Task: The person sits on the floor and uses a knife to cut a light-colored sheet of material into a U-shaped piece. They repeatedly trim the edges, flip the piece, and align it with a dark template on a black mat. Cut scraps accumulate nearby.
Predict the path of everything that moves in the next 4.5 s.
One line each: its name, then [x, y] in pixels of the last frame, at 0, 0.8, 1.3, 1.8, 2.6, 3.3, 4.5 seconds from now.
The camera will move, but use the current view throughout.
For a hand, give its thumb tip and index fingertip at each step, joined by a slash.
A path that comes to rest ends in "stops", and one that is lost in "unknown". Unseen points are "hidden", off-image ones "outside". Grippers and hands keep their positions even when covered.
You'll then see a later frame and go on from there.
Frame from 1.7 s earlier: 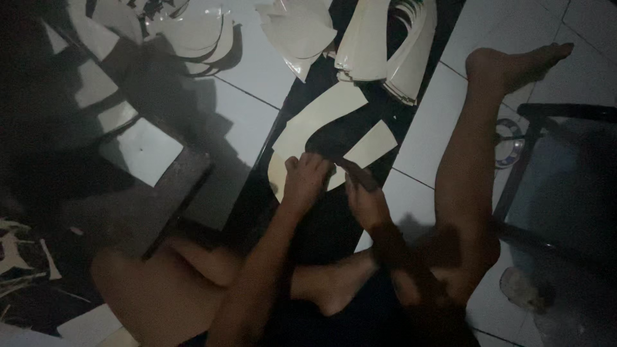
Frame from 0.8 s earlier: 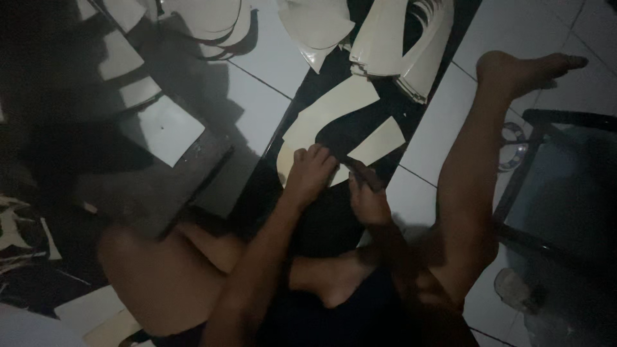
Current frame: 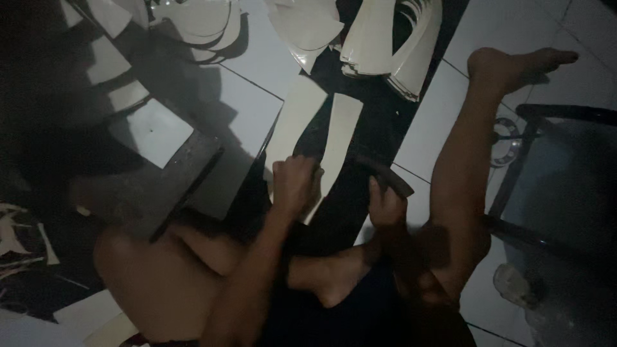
small dark hammer: [386, 177] [361, 173] [356, 177] [352, 183] [350, 185] [361, 176] [367, 180]
cream U-shaped sheet piece: [294, 145] [309, 168] [311, 170] [310, 170] [311, 168] [335, 171] [340, 177]
left hand: [320, 173]/[316, 172] [332, 179]/[333, 174] [321, 183]/[327, 177] [327, 184]/[328, 180] [323, 182]/[326, 178] [338, 175]/[334, 171] [327, 180]/[333, 176]
right hand: [373, 180]/[372, 179] [351, 179]/[356, 176] [345, 182]/[346, 171] [344, 186]/[349, 182] [342, 192]/[346, 185] [354, 184]/[359, 182] [355, 186]/[357, 174]

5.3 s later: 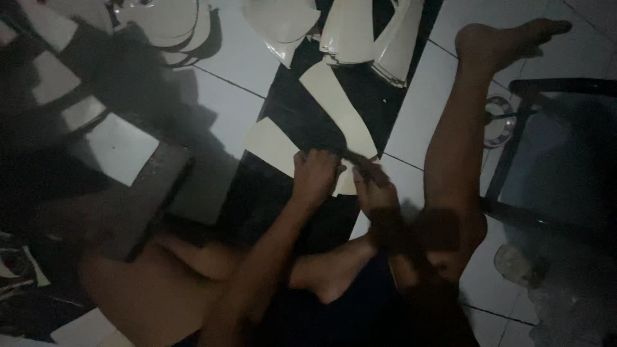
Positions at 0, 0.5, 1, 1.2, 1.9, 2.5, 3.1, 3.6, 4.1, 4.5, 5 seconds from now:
small dark hammer: [366, 168] [365, 168] [358, 176] [358, 175] [355, 175] [353, 173] [355, 177] [347, 181] [347, 176] [341, 183] [360, 176]
cream U-shaped sheet piece: [345, 159] [347, 160] [348, 159] [350, 158] [350, 155] [352, 154] [349, 152] [350, 152] [351, 150] [352, 150] [355, 145]
left hand: [343, 168]/[334, 162] [332, 175]/[335, 169] [330, 177]/[327, 170] [329, 177]/[329, 169] [329, 178]/[324, 168] [321, 179]/[328, 174] [314, 180]/[317, 175] [314, 183]/[312, 173] [314, 180]/[310, 173] [318, 180]/[312, 166] [312, 181]/[312, 170]
right hand: [357, 173]/[360, 161] [356, 172]/[355, 156] [350, 183]/[357, 179] [350, 182]/[357, 178] [347, 184]/[353, 177] [346, 185]/[347, 179] [345, 181]/[352, 177] [340, 188]/[339, 176] [336, 186]/[336, 178] [332, 190]/[332, 180] [345, 180]/[346, 167]

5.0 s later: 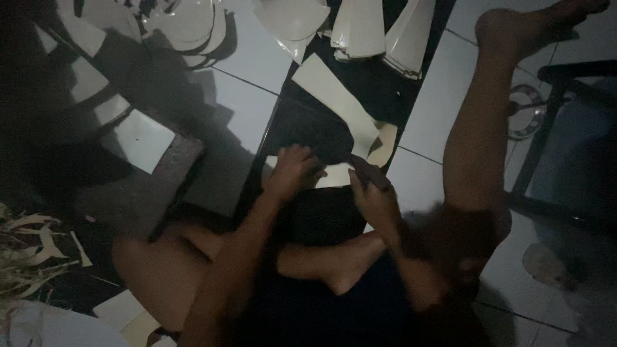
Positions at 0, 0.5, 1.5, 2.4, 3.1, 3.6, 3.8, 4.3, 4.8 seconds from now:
small dark hammer: [367, 172] [351, 178] [380, 163] [370, 171] [361, 171] [358, 169] [350, 177] [342, 178] [335, 176]
cream U-shaped sheet piece: [363, 141] [364, 140] [377, 127] [376, 127] [377, 125] [379, 126] [381, 124] [374, 124] [371, 123]
left hand: [321, 177]/[320, 167] [326, 178]/[319, 169] [337, 172]/[342, 166] [330, 173]/[332, 165] [324, 172]/[329, 163] [316, 174]/[322, 169] [314, 176]/[324, 170] [302, 176]/[308, 168] [298, 179]/[307, 172]
right hand: [353, 175]/[354, 163] [344, 184]/[343, 171] [368, 166]/[371, 157] [359, 175]/[363, 172] [351, 175]/[351, 164] [348, 173]/[347, 160] [342, 183]/[338, 167] [335, 183]/[332, 169] [331, 185]/[338, 182]

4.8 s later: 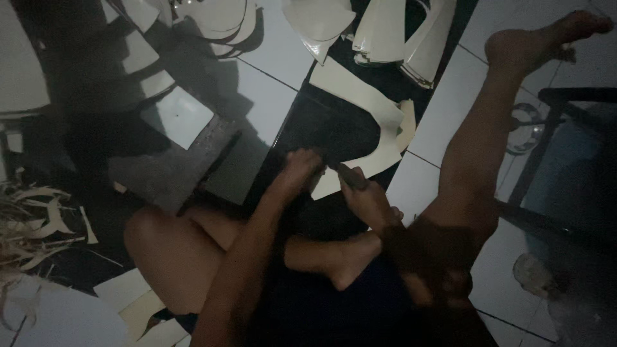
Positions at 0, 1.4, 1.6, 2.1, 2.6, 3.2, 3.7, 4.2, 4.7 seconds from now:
small dark hammer: [349, 175] [336, 170] [336, 172] [334, 173] [338, 170] [360, 176] [422, 168] [421, 172] [417, 176]
cream U-shaped sheet piece: [389, 127] [387, 124] [387, 123] [389, 125] [388, 119] [394, 127] [388, 150] [404, 173] [396, 214]
left hand: [313, 176]/[322, 170] [311, 170]/[306, 165] [313, 172]/[310, 164] [305, 169]/[308, 166] [309, 173]/[296, 163] [298, 183]/[293, 170] [356, 202]/[349, 179] [373, 241]/[371, 209] [307, 208]/[295, 180]
right hand: [345, 184]/[351, 182] [332, 178]/[330, 167] [331, 178]/[331, 172] [325, 177]/[329, 175] [323, 174]/[322, 163] [350, 179]/[347, 161] [419, 174]/[426, 174] [414, 183]/[427, 171] [408, 248]/[391, 222]

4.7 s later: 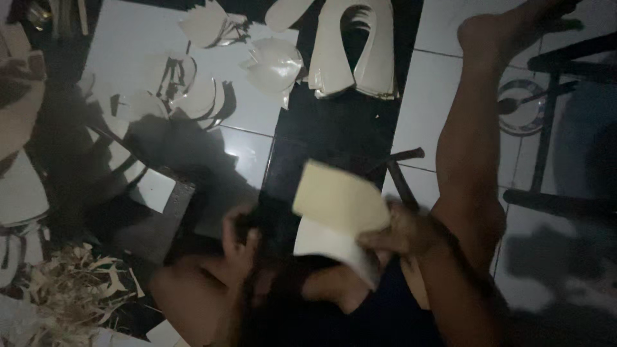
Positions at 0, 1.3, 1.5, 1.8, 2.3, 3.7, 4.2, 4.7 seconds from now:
cream U-shaped sheet piece: [339, 212] [323, 166] [319, 164] [318, 163] [319, 162] [295, 160] [295, 160] [284, 162]
left hand: [256, 224]/[248, 203] [295, 183]/[286, 188] [288, 180]/[284, 190] [295, 186]/[297, 165] [297, 170]/[298, 165] [308, 167]/[302, 158] stops
right hand: [361, 240]/[353, 220] [326, 179]/[328, 174] [321, 184]/[325, 168] [325, 180]/[322, 174] [324, 178]/[322, 170] [334, 164]/[344, 148] [335, 164]/[346, 147] [338, 166]/[339, 161]

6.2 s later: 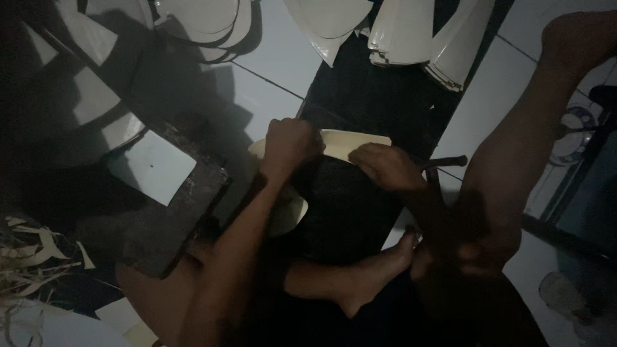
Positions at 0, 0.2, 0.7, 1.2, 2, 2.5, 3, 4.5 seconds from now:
cream U-shaped sheet piece: [304, 147] [301, 147] [297, 145] [300, 148] [306, 155] [340, 150] [351, 148] [340, 152]
left hand: [318, 142]/[305, 145] [314, 144]/[301, 141] [295, 142]/[283, 132] [298, 136]/[288, 129] [296, 151]/[282, 153] [341, 155]/[353, 147] [322, 138]/[320, 109] [329, 152]/[307, 155]
right hand: [357, 164]/[351, 157] [346, 159]/[336, 150] [333, 153]/[324, 146] [317, 151]/[305, 145] [369, 165]/[376, 143] [365, 178]/[374, 154] [374, 177]/[374, 176] [354, 169]/[350, 163]

